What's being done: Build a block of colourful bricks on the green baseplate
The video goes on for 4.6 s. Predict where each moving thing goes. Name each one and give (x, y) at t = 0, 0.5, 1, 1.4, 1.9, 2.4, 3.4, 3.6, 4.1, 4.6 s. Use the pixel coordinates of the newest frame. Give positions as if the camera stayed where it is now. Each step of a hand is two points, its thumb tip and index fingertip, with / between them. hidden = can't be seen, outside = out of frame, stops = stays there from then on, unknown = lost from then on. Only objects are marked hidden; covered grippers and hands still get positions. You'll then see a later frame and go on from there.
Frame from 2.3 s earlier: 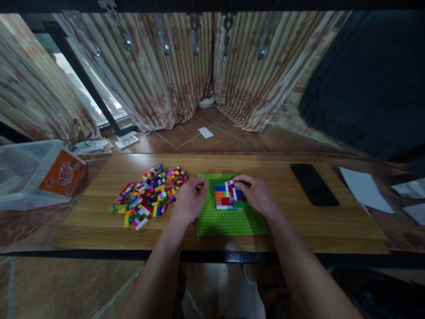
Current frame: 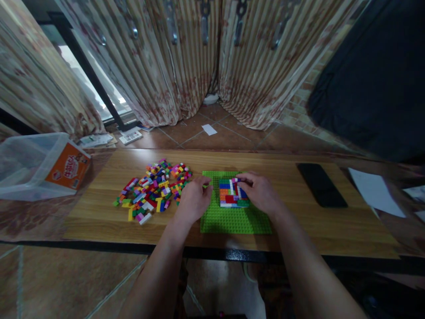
small pink brick: hidden hidden hidden hidden hidden (185, 213) (241, 178) (250, 176) (243, 179) (240, 180)
left hand: (210, 187)/(212, 184) (209, 187)/(212, 185) (209, 188)/(213, 186) (208, 186)/(212, 183) (185, 171)/(188, 166) (182, 169)/(182, 164) (186, 171)/(186, 167) (193, 174)/(194, 169) (211, 185)/(216, 184) (213, 187)/(217, 186)
right hand: (239, 183)/(233, 180) (239, 178)/(234, 180) (238, 178)/(233, 181) (242, 176)/(236, 176) (252, 168)/(246, 171) (188, 215)/(184, 216) (240, 178)/(236, 175) (251, 175)/(247, 174) (245, 179)/(239, 178) (243, 179)/(236, 179)

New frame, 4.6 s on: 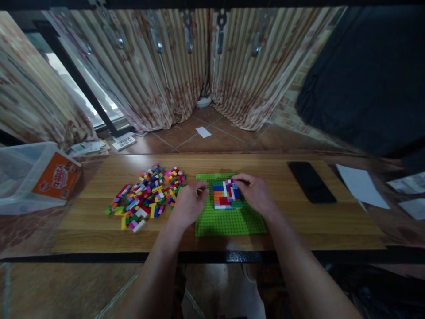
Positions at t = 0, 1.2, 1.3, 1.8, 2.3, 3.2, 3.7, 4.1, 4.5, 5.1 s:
left hand: (206, 190)/(211, 189) (198, 187)/(203, 186) (198, 187)/(203, 186) (197, 188)/(202, 187) (196, 188)/(202, 187) (196, 188)/(202, 189) (185, 184)/(190, 183) (163, 180)/(167, 176) (160, 180)/(164, 176) (163, 210)/(169, 211)
right hand: (236, 181)/(229, 181) (233, 183)/(229, 180) (232, 183)/(228, 181) (232, 183)/(228, 182) (226, 182)/(223, 183) (227, 182)/(226, 186) (239, 176)/(237, 172) (212, 186)/(208, 186) (187, 205)/(183, 208) (181, 202)/(180, 205)

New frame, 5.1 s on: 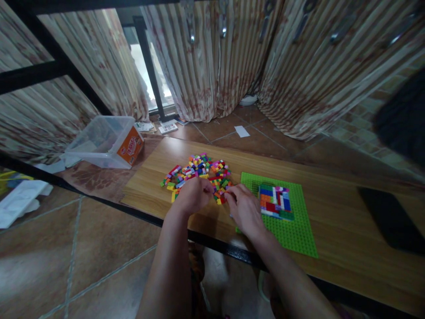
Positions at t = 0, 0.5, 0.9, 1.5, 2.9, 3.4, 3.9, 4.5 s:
small orange brick: (224, 192) (237, 188) (254, 187) (250, 188) (257, 185) (314, 185) (288, 186) (286, 186)
left hand: (208, 195)/(213, 197) (215, 194)/(212, 197) (217, 195)/(218, 198) (225, 192)/(232, 189) (257, 190)/(252, 178) (258, 195)/(259, 184) (261, 196)/(261, 186) (262, 197)/(262, 186)
right hand: (226, 193)/(223, 195) (240, 192)/(236, 191) (257, 189)/(253, 187) (253, 191)/(247, 188) (260, 189)/(259, 182) (311, 186)/(307, 183) (294, 189)/(285, 187) (290, 187)/(283, 185)

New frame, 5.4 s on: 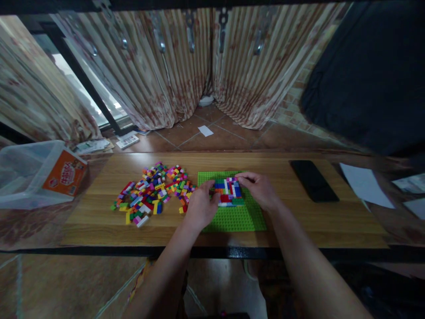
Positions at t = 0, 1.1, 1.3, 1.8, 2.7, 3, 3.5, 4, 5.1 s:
small purple brick: hidden hidden hidden (191, 191) hidden hidden (201, 181) (224, 182) (229, 183)
left hand: (216, 195)/(215, 183) (203, 190)/(208, 184) (182, 190)/(189, 188) (193, 193)/(196, 192) (193, 191)/(196, 194) (192, 190)/(195, 195) (203, 183)/(203, 181) (220, 182)/(219, 182) (217, 189)/(217, 185)
right hand: (238, 178)/(234, 178) (238, 174)/(234, 180) (244, 170)/(241, 175) (243, 171)/(241, 175) (244, 171)/(242, 173) (245, 171)/(242, 172) (236, 177)/(233, 175) (226, 184)/(222, 182) (230, 182)/(229, 182)

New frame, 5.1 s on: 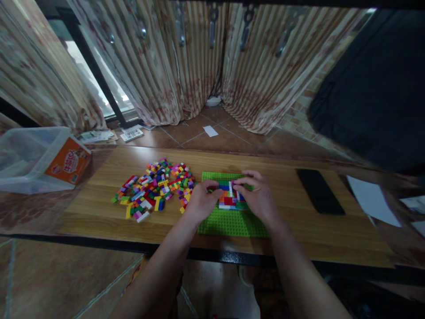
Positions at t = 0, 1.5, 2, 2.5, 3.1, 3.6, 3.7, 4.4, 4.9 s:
small light orange brick: hidden hidden hidden (210, 179) (232, 186) (241, 185) (239, 186) (236, 183) (236, 183)
left hand: (221, 191)/(221, 186) (187, 179)/(192, 177) (195, 185)/(200, 184) (208, 182)/(212, 182) (231, 191)/(230, 177) (218, 186)/(218, 177) (219, 189)/(219, 179) (221, 191)/(221, 182) (221, 192)/(222, 182)
right hand: (235, 185)/(234, 184) (239, 178)/(237, 176) (242, 178)/(240, 177) (250, 174)/(248, 173) (234, 189)/(229, 186) (243, 185)/(241, 184) (240, 186)/(238, 185) (236, 184)/(236, 181) (235, 185)/(235, 179)

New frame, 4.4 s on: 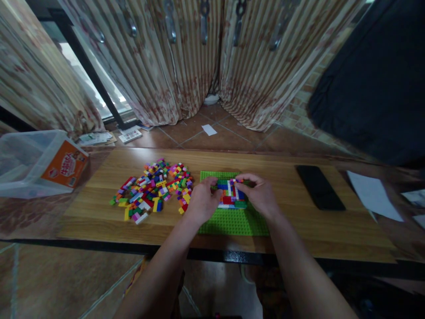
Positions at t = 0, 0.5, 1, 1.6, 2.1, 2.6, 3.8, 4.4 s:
small magenta brick: hidden hidden hidden hidden hidden (195, 191) (227, 184) (226, 185)
left hand: (219, 191)/(220, 181) (219, 191)/(220, 181) (219, 191)/(220, 182) (189, 179)/(194, 177) (187, 195)/(193, 194) (190, 194)/(197, 194) (226, 190)/(226, 179) (225, 189)/(224, 179)
right hand: (235, 183)/(235, 180) (234, 184)/(234, 178) (233, 184)/(233, 178) (239, 179)/(237, 178) (241, 177)/(239, 178) (241, 177)/(239, 178) (230, 186)/(226, 186) (229, 186)/(226, 187)

